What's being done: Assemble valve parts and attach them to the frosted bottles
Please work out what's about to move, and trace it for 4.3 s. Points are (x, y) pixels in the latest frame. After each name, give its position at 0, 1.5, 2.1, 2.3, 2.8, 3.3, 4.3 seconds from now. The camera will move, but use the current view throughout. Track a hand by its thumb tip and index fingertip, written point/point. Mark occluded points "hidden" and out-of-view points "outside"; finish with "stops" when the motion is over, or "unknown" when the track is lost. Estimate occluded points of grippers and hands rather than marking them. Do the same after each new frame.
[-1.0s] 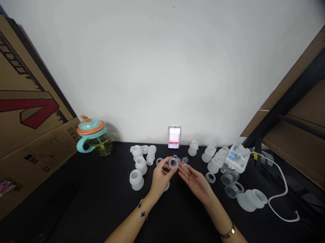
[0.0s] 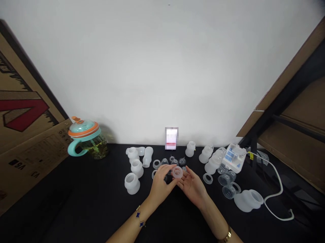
left hand: (177, 177)/(177, 166) (178, 179)/(178, 168) (177, 180)/(179, 168) (178, 179)/(178, 167) (177, 175)/(180, 172) (177, 174)/(180, 173) (173, 168)/(175, 168)
right hand: (184, 166)/(177, 167) (180, 171)/(177, 169) (181, 171)/(177, 169) (180, 171)/(177, 169) (179, 172)/(176, 169) (179, 172)/(176, 169) (182, 168)/(175, 168)

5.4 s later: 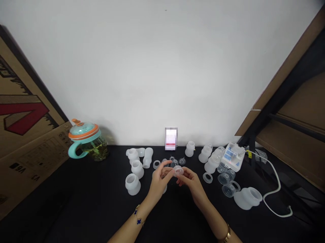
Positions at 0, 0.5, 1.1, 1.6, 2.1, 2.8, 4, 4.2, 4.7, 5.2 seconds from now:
left hand: (175, 170)/(173, 162) (175, 173)/(174, 166) (174, 175)/(175, 171) (174, 176)/(175, 171) (173, 176)/(175, 172) (173, 176)/(176, 170) (173, 175)/(179, 166) stops
right hand: (177, 174)/(175, 172) (176, 173)/(174, 171) (177, 175)/(174, 172) (177, 176)/(175, 174) (177, 176)/(175, 175) (176, 176)/(175, 176) (177, 175)/(176, 177) stops

